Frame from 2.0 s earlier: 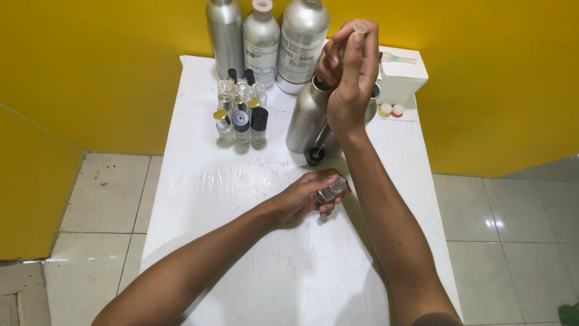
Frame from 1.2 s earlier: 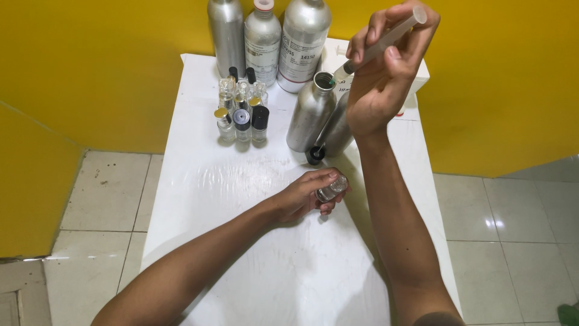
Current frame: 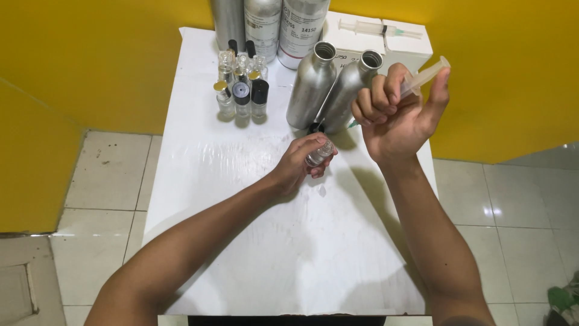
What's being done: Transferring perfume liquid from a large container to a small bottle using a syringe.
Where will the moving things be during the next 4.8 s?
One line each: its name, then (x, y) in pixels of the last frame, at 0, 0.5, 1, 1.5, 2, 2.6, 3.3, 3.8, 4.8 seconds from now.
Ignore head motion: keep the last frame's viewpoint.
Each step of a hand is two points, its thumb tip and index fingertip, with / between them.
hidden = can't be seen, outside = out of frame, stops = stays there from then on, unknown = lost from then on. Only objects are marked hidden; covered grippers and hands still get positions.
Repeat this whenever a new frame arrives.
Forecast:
clear syringe with green needle hub: (398, 92) (371, 102) (370, 106) (375, 107) (380, 109) (357, 95) (349, 83) (353, 96) (380, 65)
right hand: (451, 79)/(399, 103) (422, 77)/(382, 115) (415, 79)/(381, 116) (417, 81)/(384, 115) (421, 83)/(391, 114) (381, 81)/(356, 82) (366, 62)/(347, 63) (382, 70)/(353, 84) (410, 39)/(395, 34)

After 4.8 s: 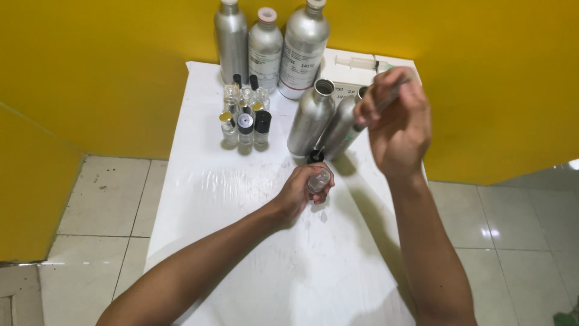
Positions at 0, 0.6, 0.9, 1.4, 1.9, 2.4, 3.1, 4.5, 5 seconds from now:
clear syringe with green needle hub: (377, 106) (341, 49) (338, 57) (345, 57) (344, 55) (343, 55) (338, 56) (365, 55) (403, 54)
right hand: (403, 84)/(389, 80) (352, 28)/outside (346, 38)/(330, 6) (356, 32)/(335, 26) (354, 34)/(336, 39) (356, 34)/(338, 47) (346, 36)/(327, 44) (399, 33)/(376, 20) (437, 47)/(419, 24)

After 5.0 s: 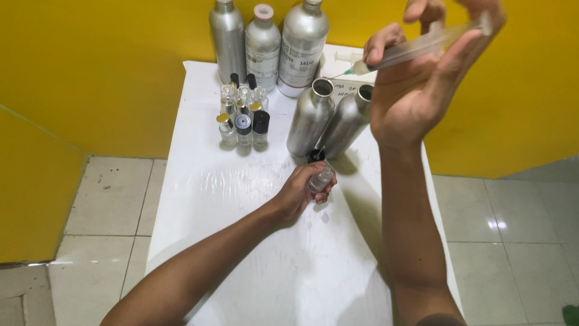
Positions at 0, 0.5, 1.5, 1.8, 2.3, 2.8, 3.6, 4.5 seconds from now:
clear syringe with green needle hub: (412, 50) (396, 124) (374, 129) (373, 132) (374, 132) (375, 132) (376, 131) (365, 116)
right hand: (449, 43)/(430, 17) (447, 98)/(402, 135) (405, 101)/(384, 135) (402, 102)/(384, 135) (399, 105)/(386, 135) (400, 106)/(386, 135) (401, 107)/(384, 135) (382, 105)/(365, 97)

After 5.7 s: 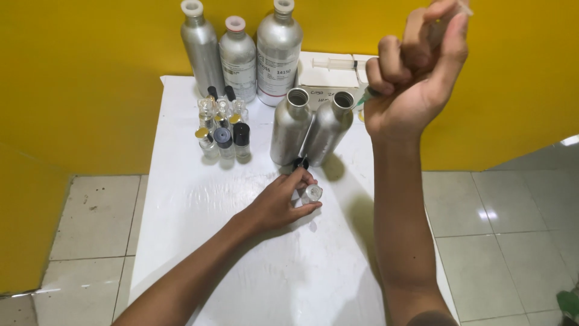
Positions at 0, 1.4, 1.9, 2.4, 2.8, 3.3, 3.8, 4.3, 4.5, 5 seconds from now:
clear syringe with green needle hub: (418, 53) (309, 72) (308, 74) (309, 75) (315, 76) (319, 72) (319, 74) (326, 65) (337, 58) (386, 107)
right hand: (461, 31)/(431, 26) (312, 55)/(293, 29) (310, 55)/(291, 58) (314, 54)/(296, 53) (329, 48)/(309, 43) (331, 50)/(312, 48) (328, 55)/(310, 54) (326, 72)/(325, 35) (335, 66)/(340, 18) (413, 101)/(392, 81)

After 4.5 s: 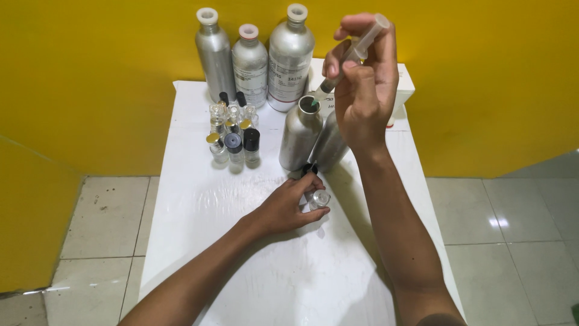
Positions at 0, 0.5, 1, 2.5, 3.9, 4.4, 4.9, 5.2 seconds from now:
clear syringe with green needle hub: (346, 62) (387, 122) (369, 156) (360, 158) (357, 163) (395, 134) (323, 53) (315, 64)
right hand: (345, 69)/(350, 24) (420, 104)/(400, 84) (410, 120)/(376, 154) (380, 131)/(357, 147) (394, 133)/(362, 154) (465, 111)/(405, 128) (397, 15)/(355, 57) (369, 24)/(342, 60)

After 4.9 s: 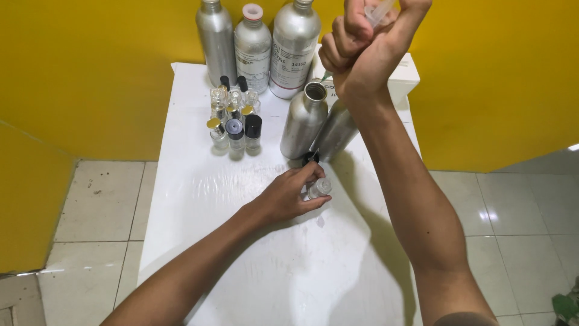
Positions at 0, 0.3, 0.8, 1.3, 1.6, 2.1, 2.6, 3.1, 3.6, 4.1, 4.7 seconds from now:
clear syringe with green needle hub: (362, 32) (355, 43) (462, 119) (345, 196) (344, 200) (343, 207) (343, 207) (343, 207) (343, 207) (343, 207) hidden
small clear glass bottle: (318, 188) (318, 188) (317, 185) (311, 194) (310, 195) (310, 194) (313, 186) (310, 191) (308, 185) (310, 186) (307, 190)
black spray cap with dip tube: (311, 158) (311, 158) (311, 158) (311, 158) (315, 156) (339, 168) (369, 166) (358, 162) (352, 158) (342, 163) (317, 180)
left hand: (326, 202)/(322, 179) (325, 201)/(321, 179) (325, 199)/(318, 179) (317, 210)/(314, 190) (314, 210)/(313, 190) (316, 212)/(313, 191) (322, 199)/(313, 182) (322, 207)/(312, 189) (320, 201)/(304, 186) stops
right hand: outside/(375, 41) (395, 5)/(361, 45) (444, 107)/(414, 89) (334, 187)/(326, 168) (315, 167)/(328, 167) (327, 174)/(349, 170) (359, 171)/(359, 164) (346, 163)/(356, 173) (335, 161)/(354, 169) (326, 164)/(348, 174) (318, 193)/(318, 177)

